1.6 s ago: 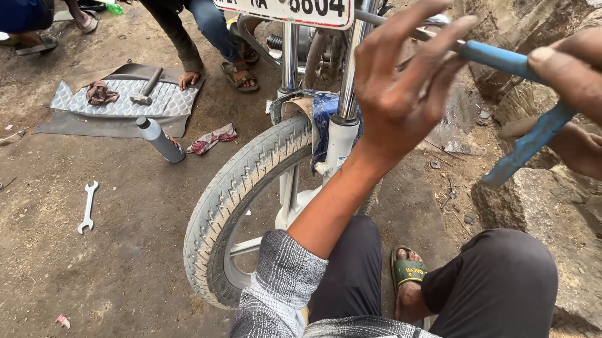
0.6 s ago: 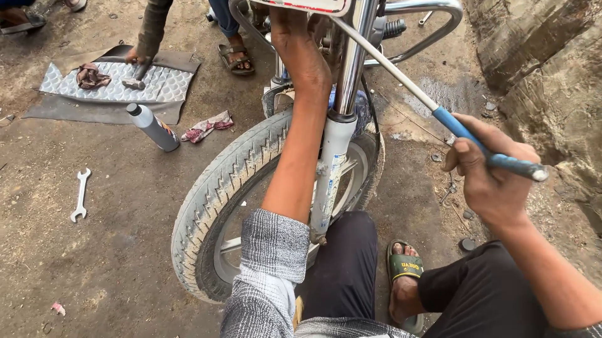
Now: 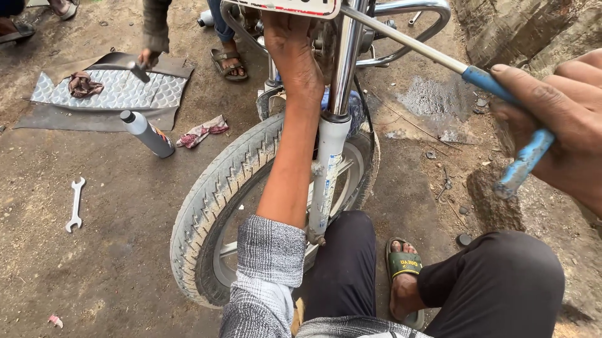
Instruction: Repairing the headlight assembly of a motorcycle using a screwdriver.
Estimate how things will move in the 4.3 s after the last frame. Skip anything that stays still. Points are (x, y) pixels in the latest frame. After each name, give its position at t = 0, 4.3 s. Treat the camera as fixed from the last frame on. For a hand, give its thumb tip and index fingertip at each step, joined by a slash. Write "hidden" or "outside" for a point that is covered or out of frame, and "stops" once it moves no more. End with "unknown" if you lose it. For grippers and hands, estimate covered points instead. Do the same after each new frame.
T-handle socket wrench with blue grip: (461, 69) (474, 56)
white motorcycle number plate with bracket: (280, 5) (311, 3)
right hand: (496, 112)/(499, 72) (548, 69)/(510, 110)

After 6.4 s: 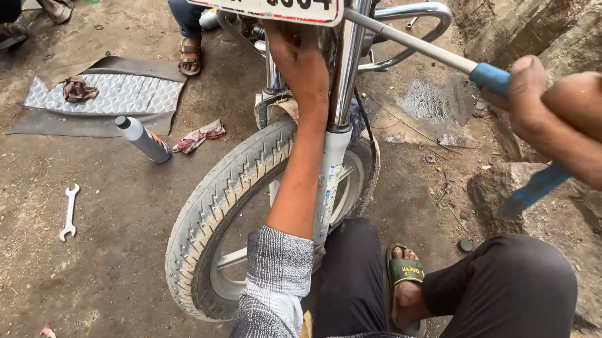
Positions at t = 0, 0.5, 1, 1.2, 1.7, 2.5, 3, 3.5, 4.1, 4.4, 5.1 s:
T-handle socket wrench with blue grip: (470, 69) (452, 87) (431, 109) (402, 132) (440, 114) (491, 131) (465, 137) (477, 131) (478, 131) (490, 125) (459, 52)
white motorcycle number plate with bracket: (268, 7) (293, 15) (293, 17) (288, 16) (274, 19) (253, 19) (239, 19) (236, 10) (252, 15) (272, 8) (262, 0)
left hand: (310, 15)/outside (322, 21)/(303, 3) (315, 26)/outside (314, 27)/(294, 0) (326, 36)/(322, 25) (274, 24)/(283, 35) (282, 30)/(295, 37) (282, 27)/(300, 32) (363, 8)/(349, 7) (361, 54)/(361, 24) (288, 12)/(267, 2)

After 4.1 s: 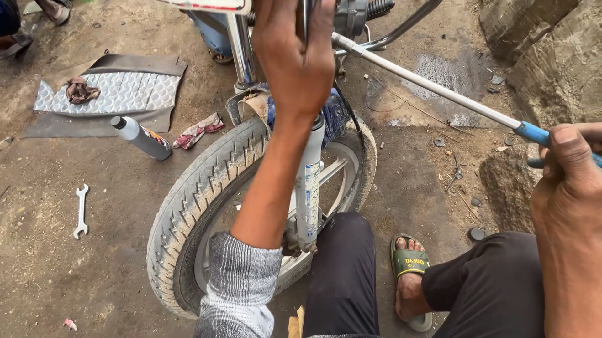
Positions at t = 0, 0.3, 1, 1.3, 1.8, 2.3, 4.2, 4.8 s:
T-handle socket wrench with blue grip: (466, 101) (476, 94) (422, 19) (444, 17) (492, 37) (495, 13) outside (324, 68)
white motorcycle number plate with bracket: (207, 4) outside outside outside outside outside outside outside
left hand: outside (316, 32)/(311, 0) outside (252, 6)/outside (266, 15)/outside (271, 9)/outside (266, 4)/outside (250, 22)/(245, 5)
right hand: (562, 134)/(560, 145) (576, 143)/(569, 145) (455, 73)/(481, 50) (467, 88)/(490, 58) (547, 78)/(563, 63) (555, 58)/(562, 49) (558, 36)/(556, 66) (358, 73)/(371, 70)

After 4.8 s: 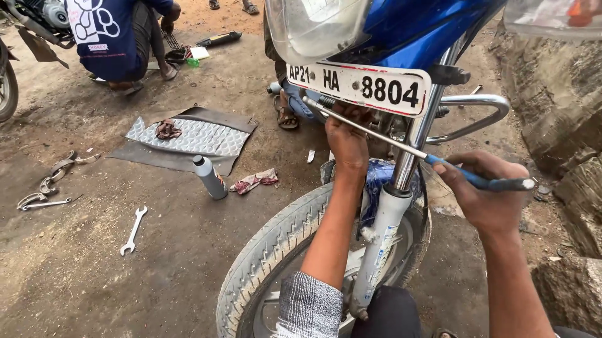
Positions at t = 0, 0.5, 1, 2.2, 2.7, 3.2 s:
T-handle socket wrench with blue grip: (414, 152) (466, 146) (524, 123) hidden hidden (517, 96)
left hand: (351, 109)/(351, 98) (362, 109)/(353, 93) (371, 112)/(362, 84) (373, 110)/(362, 83) stops
right hand: (443, 160)/(452, 161) (495, 159)/(514, 150) (565, 150)/(581, 138) unknown

